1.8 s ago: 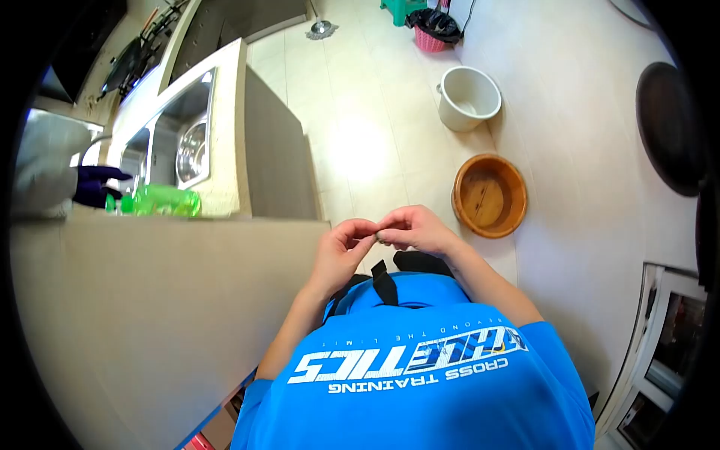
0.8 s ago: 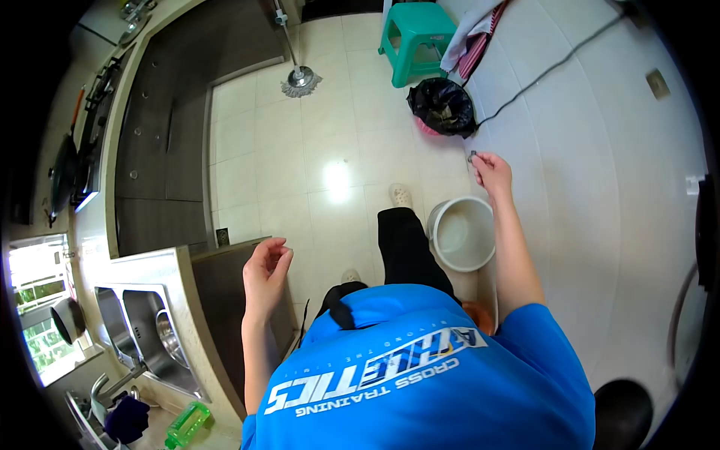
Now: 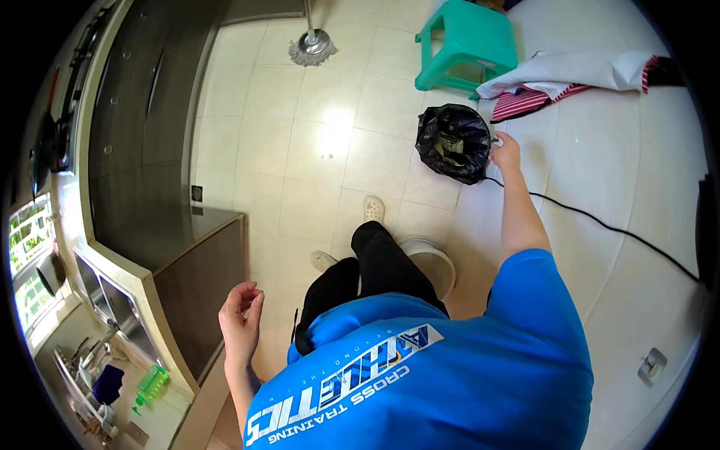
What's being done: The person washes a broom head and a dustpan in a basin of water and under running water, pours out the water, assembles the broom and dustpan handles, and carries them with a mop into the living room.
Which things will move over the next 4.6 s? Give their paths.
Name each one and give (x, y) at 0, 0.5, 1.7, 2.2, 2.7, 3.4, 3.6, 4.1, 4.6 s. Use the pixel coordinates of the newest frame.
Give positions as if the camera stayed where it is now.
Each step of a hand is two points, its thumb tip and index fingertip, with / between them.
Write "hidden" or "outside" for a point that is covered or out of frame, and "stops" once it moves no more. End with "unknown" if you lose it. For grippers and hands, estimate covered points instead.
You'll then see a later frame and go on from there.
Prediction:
pink broom with black bristles and white handle: hidden hidden hidden (150, 407) (150, 407) (150, 407) (146, 410) (156, 424) (156, 414)
left hand: (259, 297)/(254, 287) (260, 305)/(254, 295) (260, 429)/(260, 427) (262, 444)/(262, 442) (262, 443)/(262, 442) (214, 434)/(214, 433) (197, 429)/(197, 428) (159, 418)/(156, 417) (161, 391)/(153, 386)
right hand: (496, 143)/(493, 133) (488, 160)/(489, 164) (245, 357)/(245, 353) (236, 399)/(235, 396) (236, 428)/(234, 426) (169, 424)/(161, 417) (159, 423)/(156, 419) (173, 448)/(171, 445) (170, 432)/(170, 431)

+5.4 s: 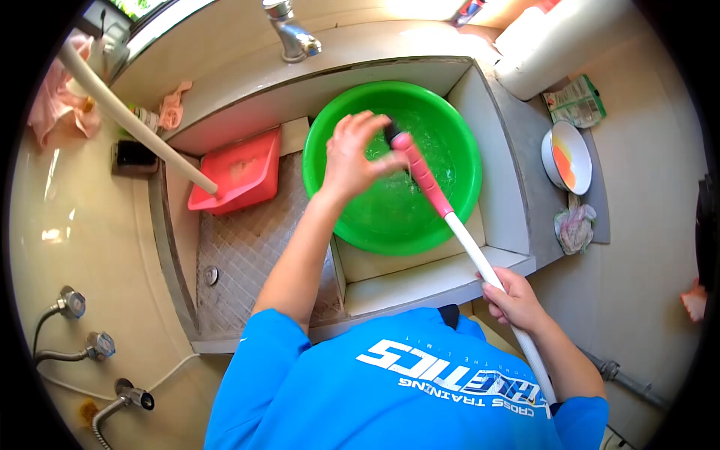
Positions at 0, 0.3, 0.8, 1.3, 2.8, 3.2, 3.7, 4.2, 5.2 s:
pink broom with black bristles and white handle: (433, 191) (402, 202) (410, 202) (426, 210) (426, 194) (434, 206) (439, 204) (446, 201) (439, 214)
left hand: (402, 158)/(386, 123) (395, 146)/(388, 151) (390, 162)/(379, 158) (404, 176)/(395, 187) (384, 175)/(382, 181) (354, 158)/(353, 180) (386, 187)/(387, 201) (368, 185)/(355, 205) (398, 156)/(402, 172)
right hand: (484, 286)/(478, 280) (459, 275)/(439, 276) (445, 236)/(434, 223) (460, 255)/(448, 238) (467, 230)/(457, 214) (474, 252)/(465, 231) (477, 252)/(469, 230) (481, 251)/(474, 228) (478, 265)/(470, 239)

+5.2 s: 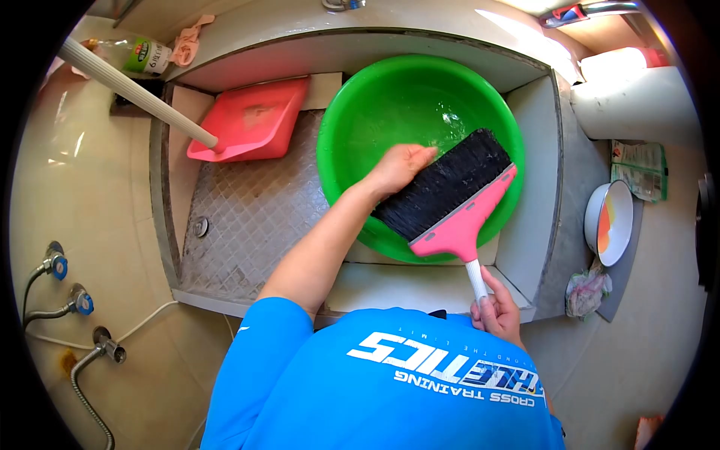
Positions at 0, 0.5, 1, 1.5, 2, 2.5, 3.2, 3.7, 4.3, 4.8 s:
pink broom with black bristles and white handle: (460, 231) (446, 230) (441, 231) (435, 237) (434, 239) (440, 234) (448, 233) (469, 225) stops
left hand: (435, 149)/(434, 168) (463, 128)/(464, 154) (450, 129)/(435, 151) (458, 131)/(462, 155) (431, 135)/(425, 147) (442, 141)/(448, 150) (424, 183)/(411, 192) (400, 198)/(397, 206) (376, 161)/(367, 178) (398, 165)/(404, 144)
right hand: (482, 301)/(484, 269) (474, 304)/(473, 271) (473, 303)/(470, 271) (468, 309)/(463, 277) (466, 307)/(460, 277) (468, 304)/(466, 273) (468, 305)/(470, 276) (482, 296)/(485, 269) stops

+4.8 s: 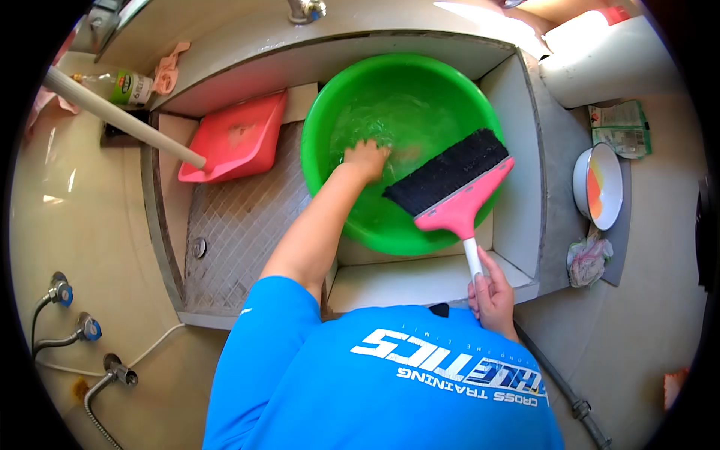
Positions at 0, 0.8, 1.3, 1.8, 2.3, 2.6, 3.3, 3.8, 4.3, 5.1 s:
pink broom with black bristles and white handle: (461, 207) (448, 213) (451, 211) (450, 211) (458, 207) (459, 208) (458, 207) (451, 204) (404, 164) (408, 156)
left hand: (382, 163)/(385, 142) (466, 121)/(461, 138) (394, 143)/(396, 123) (463, 149)/(456, 136) (375, 170)/(376, 156) (416, 153)/(412, 147) (385, 150)/(377, 137) (396, 151)/(386, 137) (392, 169)/(389, 142) (386, 175)/(409, 136)
right hand: (477, 279)/(481, 250) (470, 286)/(471, 256) (471, 284)/(472, 255) (470, 284)/(471, 255) (474, 281)/(476, 252) (473, 281)/(477, 252) (473, 282)/(476, 253) (474, 275)/(473, 246) (429, 219)/(426, 201) (423, 145)/(419, 138)

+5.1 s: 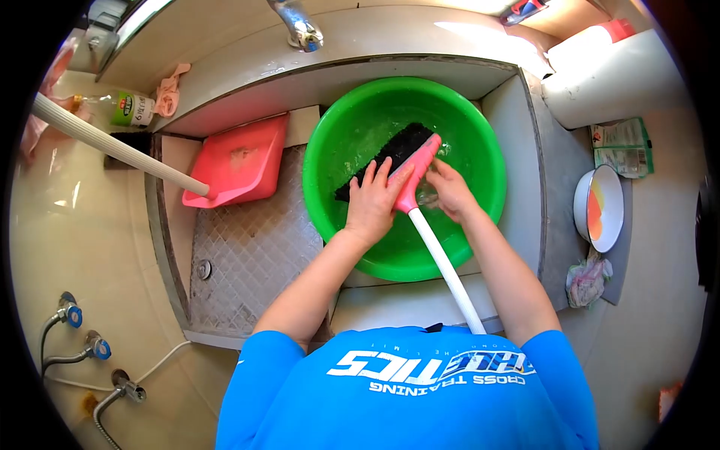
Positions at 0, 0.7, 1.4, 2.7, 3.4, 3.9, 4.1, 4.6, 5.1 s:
pink broom with black bristles and white handle: (409, 183) (440, 205) (435, 242) (449, 251) (496, 236) (513, 243) (519, 243) (458, 242) (485, 222)
left hand: (387, 203)/(410, 165) (371, 200)/(386, 175) (431, 193)/(419, 199) (472, 197)/(476, 179) (423, 226)/(410, 234) (381, 194)/(379, 181) (372, 202)/(378, 180) (493, 176)/(502, 151) (442, 203)/(427, 207)
right hand: (424, 171)/(420, 163) (443, 200)/(445, 198) (441, 241)/(441, 233) (445, 265)/(464, 234) (495, 245)/(513, 217) (507, 252)/(527, 227) (512, 253)/(532, 229) (450, 264)/(472, 229) (480, 235)/(499, 206)

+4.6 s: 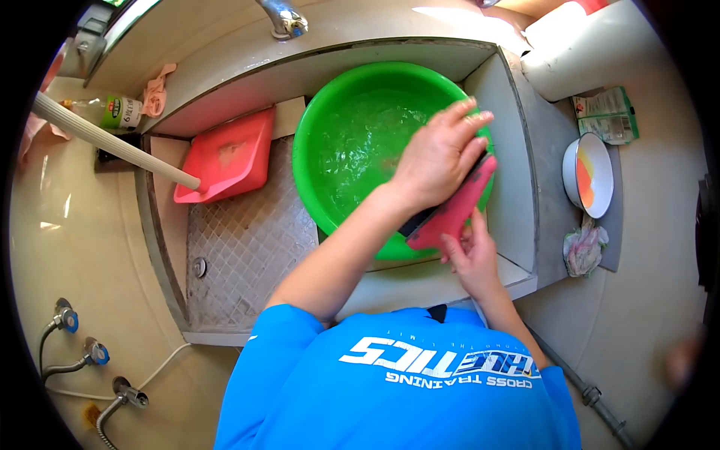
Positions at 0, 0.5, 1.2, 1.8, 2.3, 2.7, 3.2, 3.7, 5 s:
pink broom with black bristles and white handle: (452, 214) (477, 190) (413, 184) (430, 192) (444, 218) (533, 219) (541, 229) (519, 230) (518, 214)
left hand: (481, 142)/(487, 118) (432, 176)/(418, 182) (376, 187)/(378, 169) (385, 173)/(383, 162) (404, 180)/(396, 192) (339, 142)/(333, 158) (367, 187)/(372, 150) (365, 167)/(364, 144) (419, 207)/(405, 218)
right hand: (446, 236)/(464, 200) (473, 203)/(489, 176) (413, 183)/(419, 183) (433, 192)/(435, 190) (447, 228)/(452, 205) (527, 234)/(550, 208) (539, 238)/(555, 215) (513, 238)/(532, 211) (509, 239)/(529, 204)

